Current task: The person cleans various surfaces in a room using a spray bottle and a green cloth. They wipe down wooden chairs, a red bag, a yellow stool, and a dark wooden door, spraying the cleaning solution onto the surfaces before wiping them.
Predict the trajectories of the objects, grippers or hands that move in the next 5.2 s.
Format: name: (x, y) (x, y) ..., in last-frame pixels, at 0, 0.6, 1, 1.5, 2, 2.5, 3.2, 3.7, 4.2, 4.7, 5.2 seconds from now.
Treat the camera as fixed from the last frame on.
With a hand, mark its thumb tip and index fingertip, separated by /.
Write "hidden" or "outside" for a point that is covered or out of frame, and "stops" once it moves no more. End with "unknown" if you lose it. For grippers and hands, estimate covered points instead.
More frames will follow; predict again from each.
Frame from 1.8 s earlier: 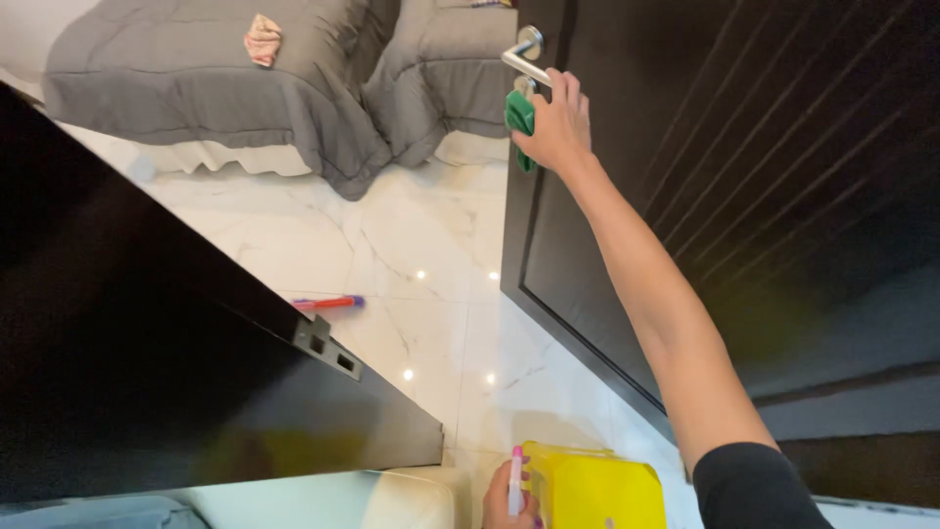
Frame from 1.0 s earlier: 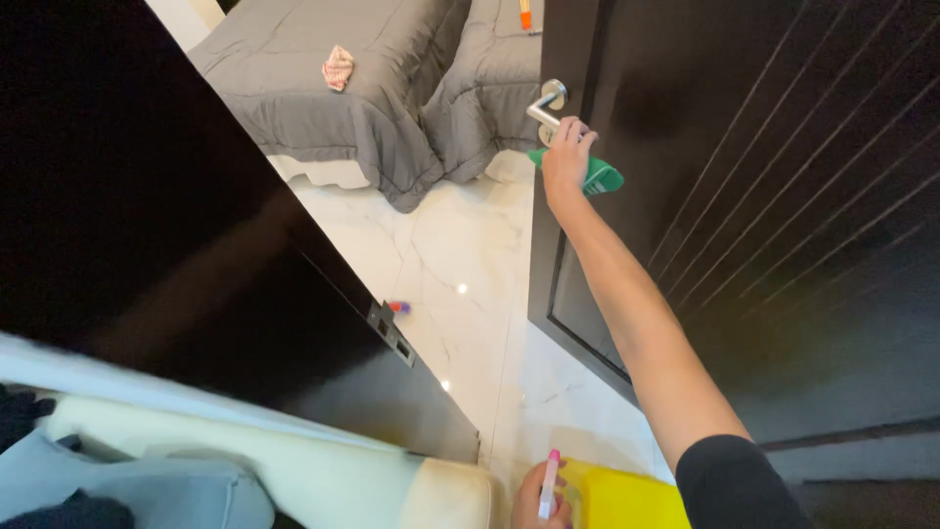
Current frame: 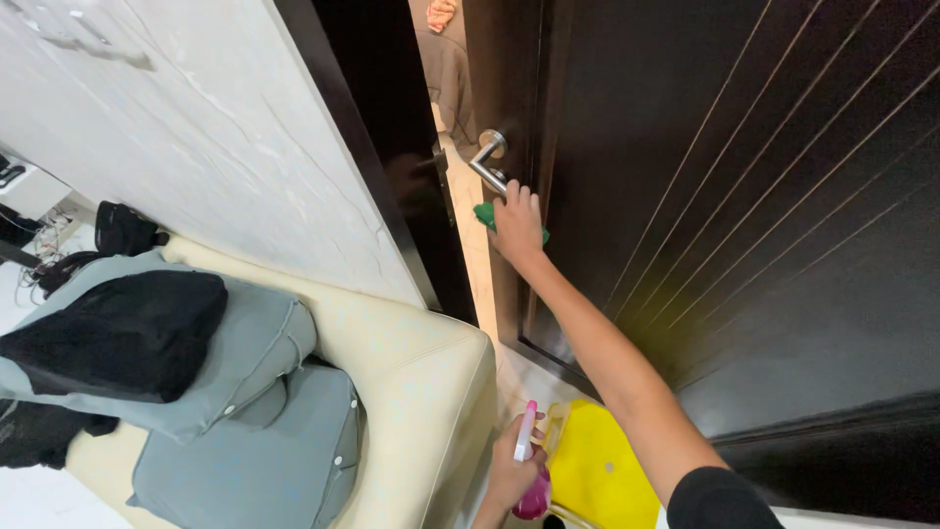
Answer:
pink spray bottle: (530, 473) (487, 514) (475, 528) outside outside outside outside outside outside outside (769, 304)
green cloth: (496, 222) (473, 264) (466, 275) (476, 283) (482, 281) (475, 283) (587, 492) (590, 492) outside (616, 524) outside
yellow plastic stool: (602, 467) (602, 467) (602, 467) (602, 467) (602, 467) (602, 467) (611, 465) (609, 469) (593, 519) outside outside
dark wooden door: (705, 220) (704, 232) (701, 242) (705, 236) (700, 232) (639, 357) stops
left hand: (539, 453)/(539, 416) (498, 492)/(506, 453) (485, 506)/(495, 465) (494, 523)/(505, 482) outside/(502, 498) outside/(505, 514) outside outside outside outside/(603, 494) (770, 298)/(833, 225)
right hand: (491, 228)/(502, 208) (473, 273)/(484, 248) (467, 284)/(480, 258) (474, 289)/(486, 266) (479, 287)/(491, 263) (472, 290)/(484, 264) (582, 496)/(604, 477) (582, 490)/(605, 468) outside/(578, 519) (616, 507)/(612, 502) outside

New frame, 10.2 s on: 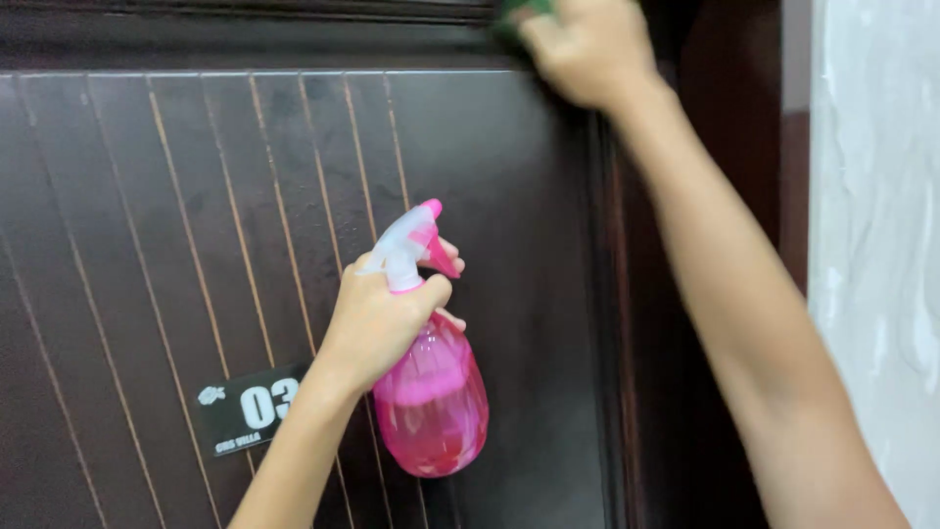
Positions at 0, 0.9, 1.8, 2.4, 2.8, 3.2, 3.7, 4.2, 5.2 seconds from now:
pink spray bottle: (427, 364) (307, 216) (207, 318) (194, 389) (128, 434) (142, 456) outside outside (19, 520)
green cloth: (521, 18) (444, 116) (579, 225) (483, 271) (572, 114) (458, 161) (249, 216) (311, 240) (99, 35)
left hand: (444, 280)/(454, 254) (321, 122)/(341, 100) (221, 224)/(261, 190) (213, 296)/(251, 252) (150, 329)/(172, 230) (175, 337)/(196, 265) (1, 402)/(44, 343) outside/(1, 299) (53, 402)/(105, 300)
right hand: (525, 16)/(533, 3) (412, 182)/(392, 127) (534, 269)/(539, 210) (453, 337)/(418, 292) (521, 138)/(532, 82) (424, 217)/(400, 161) (243, 290)/(188, 250) (298, 314)/(242, 269) (45, 96)/outside

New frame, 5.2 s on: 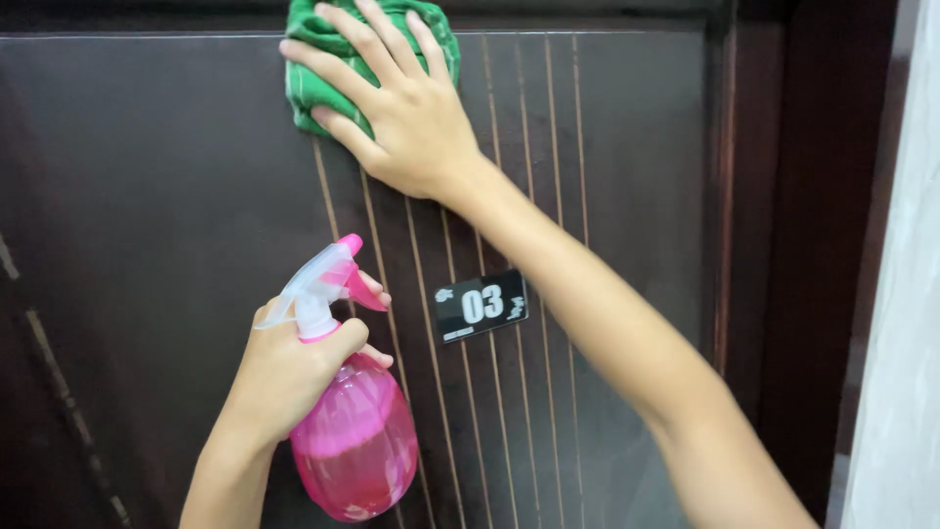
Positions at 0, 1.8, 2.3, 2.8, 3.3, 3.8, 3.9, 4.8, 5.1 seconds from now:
pink spray bottle: (348, 404) (296, 404) outside outside outside outside outside outside outside
green cloth: (370, 62) hidden hidden hidden (38, 71) (111, 219) (93, 77) (284, 342) (309, 80)
left hand: (360, 325)/(369, 257) (301, 311)/(310, 276) (125, 428)/(146, 369) outside outside outside outside (106, 483)/(116, 430) (192, 524)/(182, 427)

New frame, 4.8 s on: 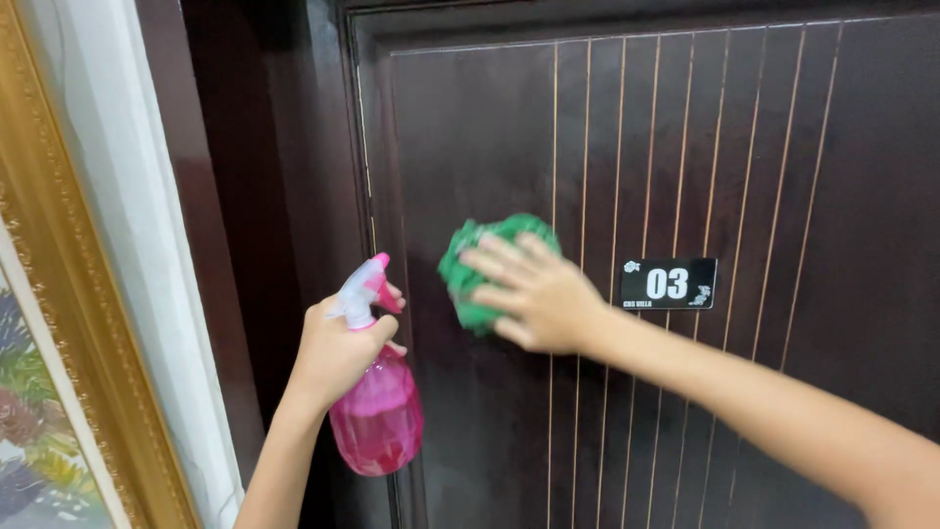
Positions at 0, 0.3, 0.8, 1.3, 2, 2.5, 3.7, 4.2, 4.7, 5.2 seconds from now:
pink spray bottle: (373, 385) (410, 425) (436, 443) (460, 439) (482, 441) (460, 476) (530, 460) (570, 457) (548, 466) (567, 468)
green cloth: (496, 269) (557, 82) (630, 94) (631, 79) (701, 86) (677, 110) (711, 256) (663, 274) (709, 290) (695, 282)
left hand: (394, 322)/(400, 296) (432, 361)/(433, 305) (456, 385)/(460, 321) (480, 381)/(485, 318) (500, 385)/(504, 321) (478, 411)/(483, 346) (553, 409)/(561, 347) (593, 404)/(604, 348) (568, 412)/(578, 355) (588, 420)/(601, 367)
right hand: (495, 308)/(470, 274) (524, 124)/(542, 67) (570, 130)/(595, 68) (564, 115)/(578, 55) (620, 107)/(640, 59) (609, 144)/(611, 98) (666, 287)/(668, 239) (636, 297)/(620, 255) (670, 316)/(647, 289) (666, 306)/(636, 287)

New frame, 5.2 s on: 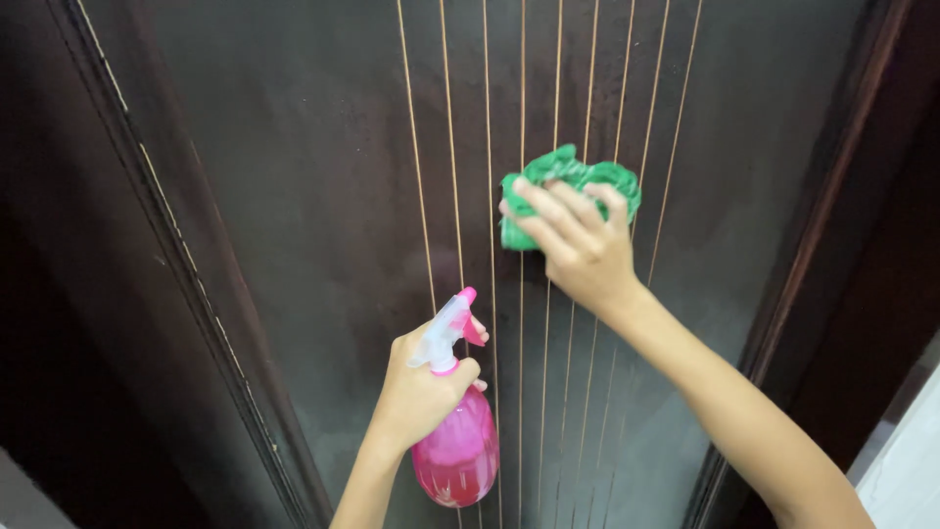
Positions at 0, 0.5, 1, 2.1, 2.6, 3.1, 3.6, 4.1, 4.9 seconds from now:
pink spray bottle: (452, 420) (457, 426) (452, 439) outside outside outside outside outside outside
green cloth: (568, 198) (550, 233) (493, 251) (303, 179) (276, 272) (246, 457) (235, 419) (300, 251) (411, 338)
left hand: (471, 365)/(479, 304) (472, 371)/(477, 309) (466, 384)/(474, 344) (238, 526)/(214, 457) outside/(182, 484) outside/(199, 500) outside/(207, 513) outside/(219, 512) (342, 512)/(328, 435)
right hand: (541, 228)/(509, 210) (522, 258)/(502, 232) (467, 297)/(438, 258) (280, 265)/(240, 228) (254, 328)/(229, 304) (261, 501)/(211, 491) (242, 465)/(205, 445) (282, 341)/(261, 309) (402, 388)/(380, 367)

